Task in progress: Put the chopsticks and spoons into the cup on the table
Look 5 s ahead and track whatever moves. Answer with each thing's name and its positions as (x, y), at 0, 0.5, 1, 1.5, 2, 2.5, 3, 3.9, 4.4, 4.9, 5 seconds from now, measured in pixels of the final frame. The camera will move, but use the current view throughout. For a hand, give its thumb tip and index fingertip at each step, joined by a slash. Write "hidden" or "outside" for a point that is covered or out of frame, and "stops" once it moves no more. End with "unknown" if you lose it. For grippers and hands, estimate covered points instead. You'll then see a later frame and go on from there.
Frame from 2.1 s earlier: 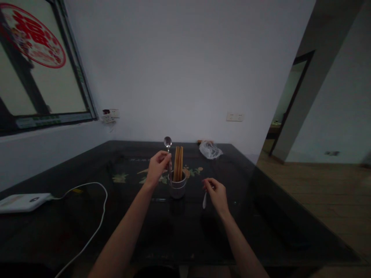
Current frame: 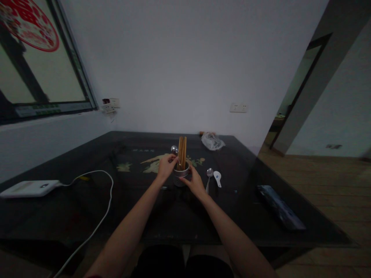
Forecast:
oval metal spoon: (209, 178) (209, 178) (209, 178) (209, 178) (209, 178) (209, 178) (209, 178) (210, 180) (210, 172) (207, 165) (205, 163)
left hand: (179, 158)/(179, 160) (179, 159)/(178, 162) (176, 159)/(176, 161) (177, 158)/(175, 158) (166, 151)/(163, 146) (166, 164)/(166, 170) (172, 171)/(172, 167) (181, 182)/(180, 167) stops
right hand: (180, 179)/(186, 164) (181, 178)/(186, 164) (181, 178)/(186, 165) (181, 178)/(186, 164) (180, 180)/(187, 163) (186, 181)/(190, 163) (212, 172)/(212, 174) (209, 176)/(212, 176) (208, 169)/(208, 172) (208, 160)/(209, 163) (208, 160)/(209, 162)

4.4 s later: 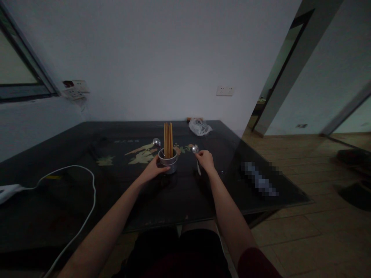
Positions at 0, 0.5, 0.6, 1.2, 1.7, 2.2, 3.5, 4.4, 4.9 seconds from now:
oval metal spoon: (197, 157) (195, 149) (195, 147) (195, 148) (195, 145) (194, 142) (168, 147) (172, 147) (172, 147)
right hand: (196, 154)/(196, 157) (195, 145)/(196, 148) (195, 145)/(196, 147) (198, 142)/(197, 142) (196, 143)/(197, 142) (194, 141)/(194, 142) (169, 150)/(170, 153) (172, 150)/(173, 154) (174, 149)/(175, 149)

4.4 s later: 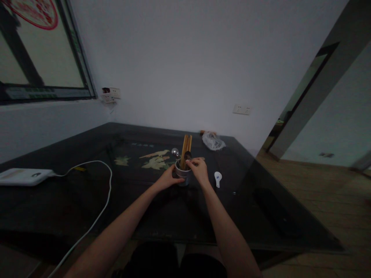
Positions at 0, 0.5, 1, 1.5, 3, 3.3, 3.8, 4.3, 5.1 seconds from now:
white ceramic soup spoon: (218, 178) (218, 178) (218, 178) (218, 178) (218, 178) (218, 178) (218, 178) (217, 179) (218, 194)
left hand: (184, 180)/(183, 164) (184, 180)/(182, 165) (184, 180)/(182, 166) (184, 180)/(182, 165) (168, 156)/(168, 158) (198, 161)/(197, 161) (218, 172)/(217, 167) (218, 174)/(213, 176) (217, 186)/(215, 188)
right hand: (187, 161)/(187, 165) (189, 161)/(190, 161) (192, 160)/(191, 161) (194, 160)/(195, 157) (220, 167)/(218, 172) (221, 168)/(219, 171) (224, 173)/(222, 174) stops

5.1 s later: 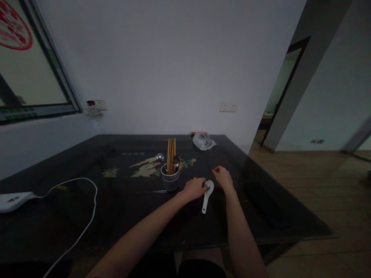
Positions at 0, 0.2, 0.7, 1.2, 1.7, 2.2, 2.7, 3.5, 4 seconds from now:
white ceramic soup spoon: (208, 194) (195, 185) (162, 157) (169, 163) (169, 166) (170, 168) stops
left hand: (206, 186)/(205, 188) (195, 175)/(192, 180) (158, 153)/(156, 157) (166, 160)/(164, 164) (165, 164)/(164, 167) (166, 166)/(165, 169) (167, 166)/(166, 168) (155, 167)/(156, 170) (163, 176)/(164, 171)
right hand: (213, 170)/(214, 172) (208, 170)/(208, 172) (190, 171)/(190, 173) (175, 182)/(181, 168) (170, 186)/(175, 170) stops

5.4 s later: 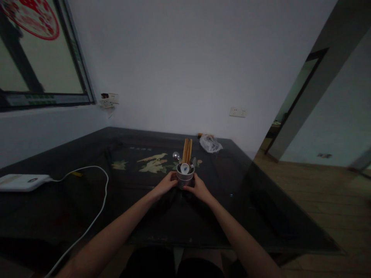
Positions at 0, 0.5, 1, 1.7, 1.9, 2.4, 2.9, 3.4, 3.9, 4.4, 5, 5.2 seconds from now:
round metal spoon: (177, 157) (195, 158) (215, 157) stops
oval metal spoon: (194, 163) (213, 164) (232, 165) stops
white ceramic soup spoon: (185, 168) (203, 169) (223, 169) stops
grey cup: (185, 178) (203, 177) (221, 177) stops
left hand: (179, 182)/(180, 175) (196, 184)/(197, 174) (215, 185)/(215, 173) (213, 186)/(216, 174) (213, 187)/(216, 174) (213, 187)/(215, 175) (212, 185)/(215, 175) (207, 182)/(210, 180) (185, 190)/(181, 196) (186, 194)/(183, 198) stops
right hand: (183, 188)/(187, 175) (201, 187)/(204, 174) (219, 186)/(222, 175) (221, 185)/(223, 176) (222, 185)/(224, 176) (221, 185)/(224, 175) (222, 185)/(225, 176) (219, 185)/(218, 187) (192, 186)/(196, 193) (191, 189)/(195, 195) stops

